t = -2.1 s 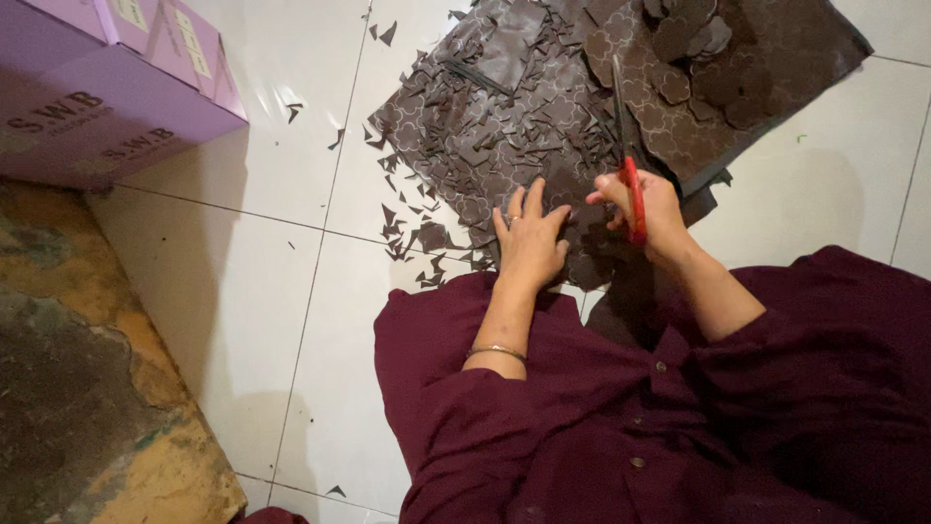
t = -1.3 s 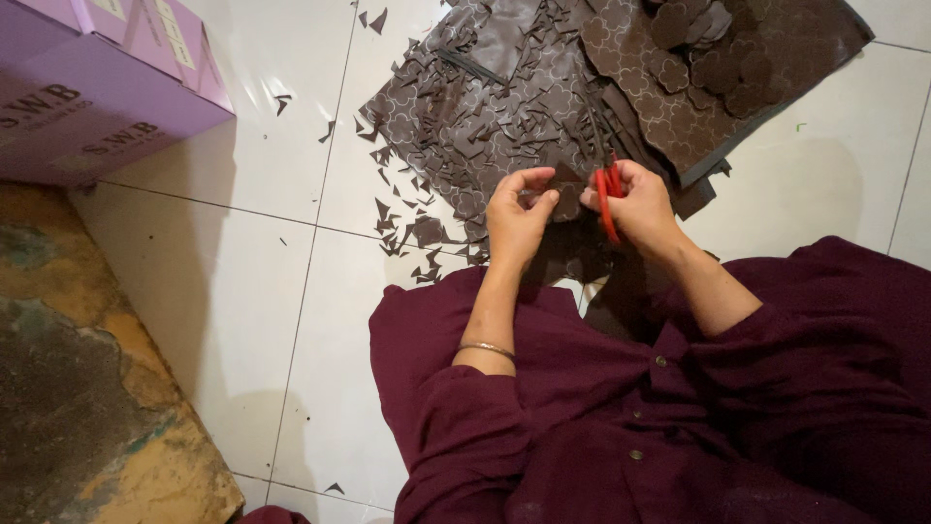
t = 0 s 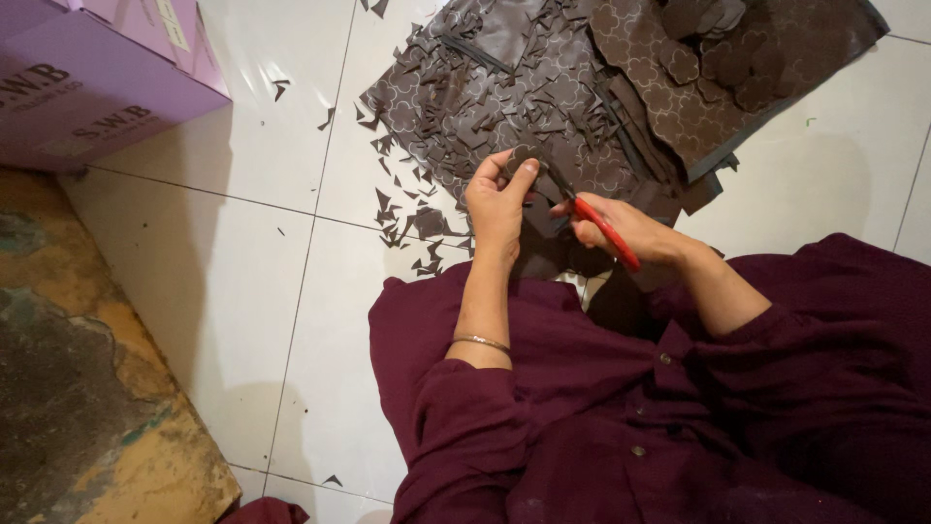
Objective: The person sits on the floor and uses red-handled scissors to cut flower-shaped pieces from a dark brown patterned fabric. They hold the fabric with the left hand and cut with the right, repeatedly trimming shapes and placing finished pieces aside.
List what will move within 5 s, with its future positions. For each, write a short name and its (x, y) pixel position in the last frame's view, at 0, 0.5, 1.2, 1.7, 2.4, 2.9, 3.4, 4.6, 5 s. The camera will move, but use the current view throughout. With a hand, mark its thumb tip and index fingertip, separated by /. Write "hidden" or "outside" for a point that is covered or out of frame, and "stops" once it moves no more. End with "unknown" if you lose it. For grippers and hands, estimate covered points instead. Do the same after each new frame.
red-handled scissors: (572, 196) (574, 198) (570, 199) (567, 198) (578, 194) (589, 183) (582, 191) stops
right hand: (573, 233)/(557, 216) (576, 234)/(557, 219) (580, 218)/(553, 226) (584, 218)/(555, 230) (600, 215)/(580, 230) (607, 205)/(584, 220) (584, 229)/(564, 215) (606, 211)/(597, 232) (615, 210)/(600, 232)

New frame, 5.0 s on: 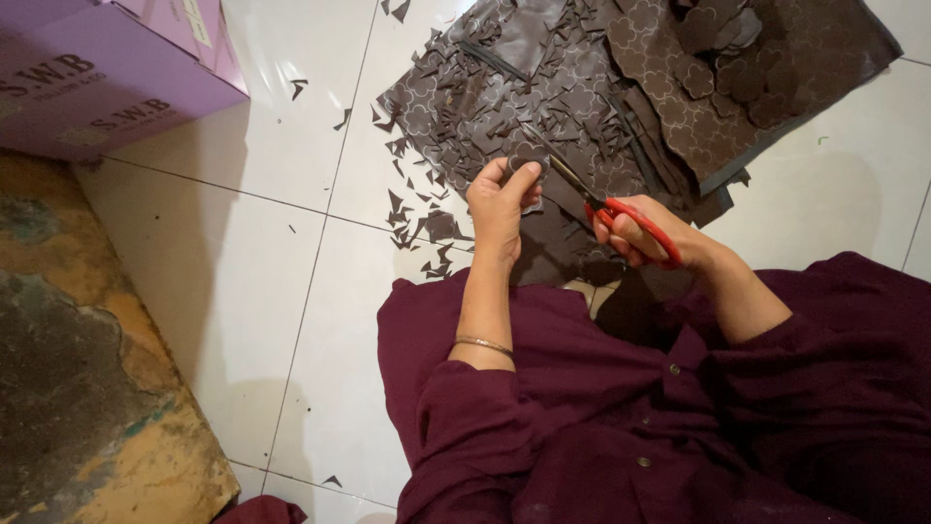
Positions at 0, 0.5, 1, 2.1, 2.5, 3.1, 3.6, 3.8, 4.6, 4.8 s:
brown fabric flower piece: (524, 178) (523, 178) (527, 172) (544, 171) (541, 173) (538, 172) (531, 172) (532, 173) (538, 166) (540, 166)
left hand: (533, 165)/(529, 167) (530, 164)/(527, 166) (533, 166)/(530, 164) (549, 180)/(547, 176) (549, 173)/(549, 175) (546, 173)/(547, 174) (544, 171)/(541, 170) (546, 174)/(544, 167) (547, 173)/(548, 172) (549, 174)/(550, 173)
right hand: (626, 221)/(608, 242) (617, 218)/(611, 244) (621, 219)/(597, 245) (600, 239)/(579, 220) (598, 239)/(575, 226) (614, 228)/(595, 241) (606, 228)/(602, 242) (613, 220)/(589, 223) (605, 245)/(577, 233) (623, 227)/(573, 231)

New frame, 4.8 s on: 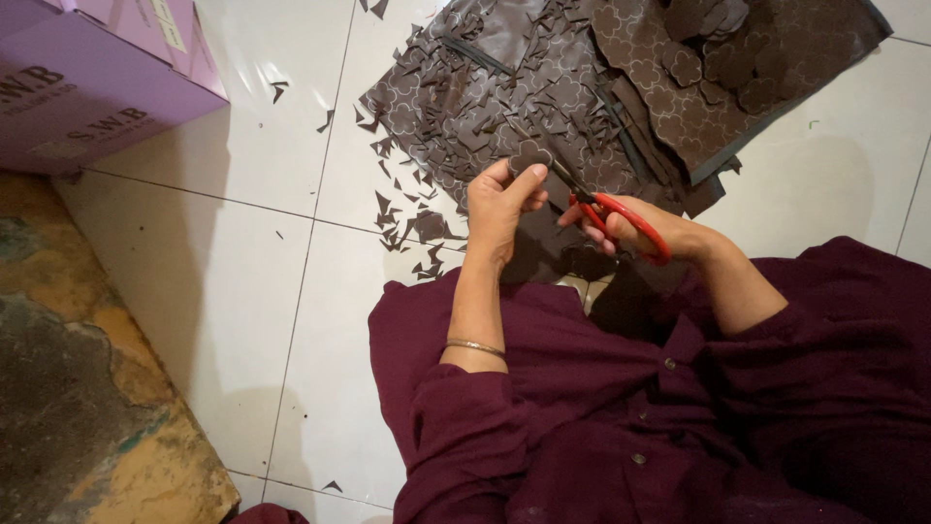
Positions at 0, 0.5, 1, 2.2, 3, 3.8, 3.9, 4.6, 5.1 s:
red-handled scissors: (583, 196) (580, 193) (585, 194) (578, 197) (592, 176) (600, 171) (599, 171) (572, 200) (572, 201)
brown fabric flower piece: (529, 160) (530, 161) (527, 159) (523, 162) (526, 162) (561, 191) (550, 181) (524, 164) (526, 163)
left hand: (539, 168)/(540, 167) (542, 169)/(545, 169) (534, 167)/(536, 169) (532, 164)/(536, 165) (530, 170)/(530, 167) (569, 193)/(561, 188) (558, 187)/(553, 175) (533, 166)/(525, 161) (537, 167)/(530, 161)
right hand: (615, 220)/(566, 225) (611, 215)/(563, 225) (617, 214)/(583, 235) (603, 214)/(577, 236) (585, 202)/(569, 195) (578, 207)/(584, 203) (579, 208)/(578, 199) (570, 234)/(556, 218) (583, 218)/(557, 229)

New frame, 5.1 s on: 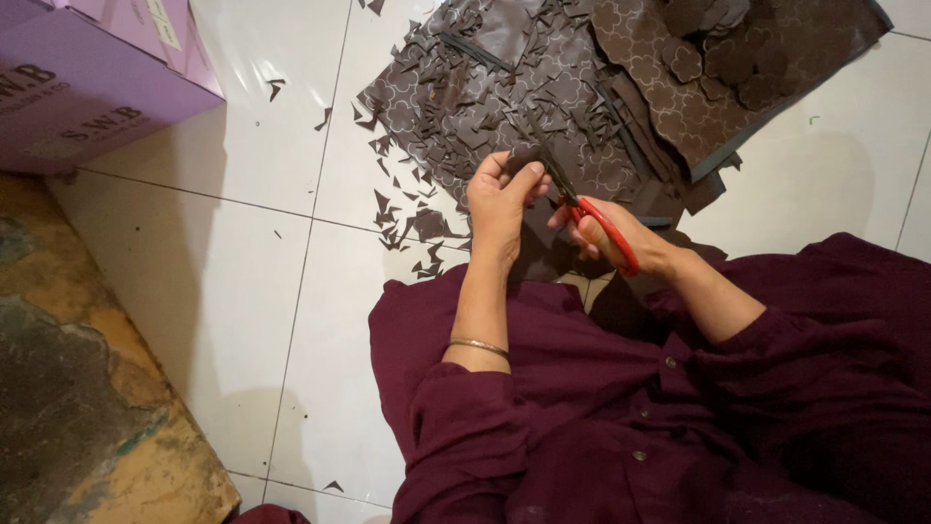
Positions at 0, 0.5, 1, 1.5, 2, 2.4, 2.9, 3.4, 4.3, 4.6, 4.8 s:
red-handled scissors: (572, 198) (572, 199) (572, 200) (588, 176) (759, 104) (686, 101) (630, 135) (595, 158) (572, 188) stops
brown fabric flower piece: (525, 160) (524, 161) (521, 161) (539, 175) (607, 109) (673, 43) stops
brown fabric flower piece: hidden hidden hidden hidden hidden hidden hidden (537, 180) (520, 162) stops
left hand: (536, 164)/(529, 158) (534, 165)/(527, 160) (532, 165)/(525, 162) (546, 184)/(542, 172) (531, 189)/(520, 166) (518, 210)/(516, 149) (519, 197)/(503, 175) (534, 192)/(512, 150) (524, 159)/(518, 161) (533, 162)/(527, 163) (533, 162)/(527, 163)
right hand: (583, 216)/(557, 226) (571, 219)/(565, 232) (582, 216)/(568, 235) (584, 199)/(571, 205) (703, 99)/(698, 106) (648, 127)/(645, 126) (599, 162)/(594, 162) (571, 190)/(572, 185) (568, 215)/(554, 208) (570, 213)/(553, 209) (573, 205)/(551, 210)

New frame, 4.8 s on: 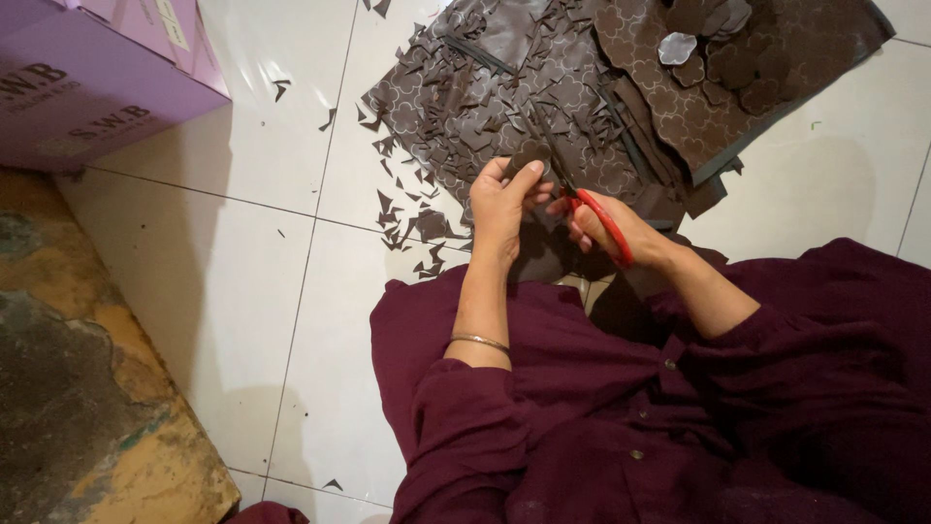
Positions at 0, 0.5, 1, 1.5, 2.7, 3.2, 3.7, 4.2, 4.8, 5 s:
right hand: (575, 207)/(553, 212) (585, 201)/(559, 219) (599, 197)/(573, 226) (603, 192)/(586, 234) (586, 209)/(567, 224) (596, 203)/(577, 234) (597, 195)/(573, 220) (585, 227)/(565, 213) (589, 214)/(556, 217) (599, 208)/(563, 223)

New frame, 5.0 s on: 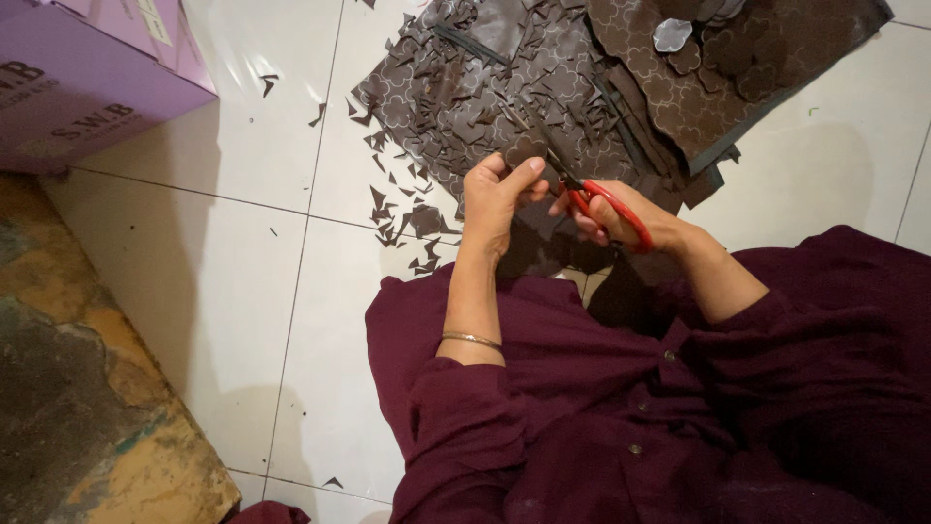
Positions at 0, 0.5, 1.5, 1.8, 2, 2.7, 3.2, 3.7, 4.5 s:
red-handled scissors: (570, 182) (578, 185) (587, 188) (583, 191) (572, 188) (583, 184) stops
right hand: (595, 199)/(559, 216) (603, 197)/(573, 226) (609, 205)/(588, 229) (598, 208)/(572, 231) (589, 203)/(565, 228) (605, 194)/(590, 227) (612, 197)/(592, 227) stops

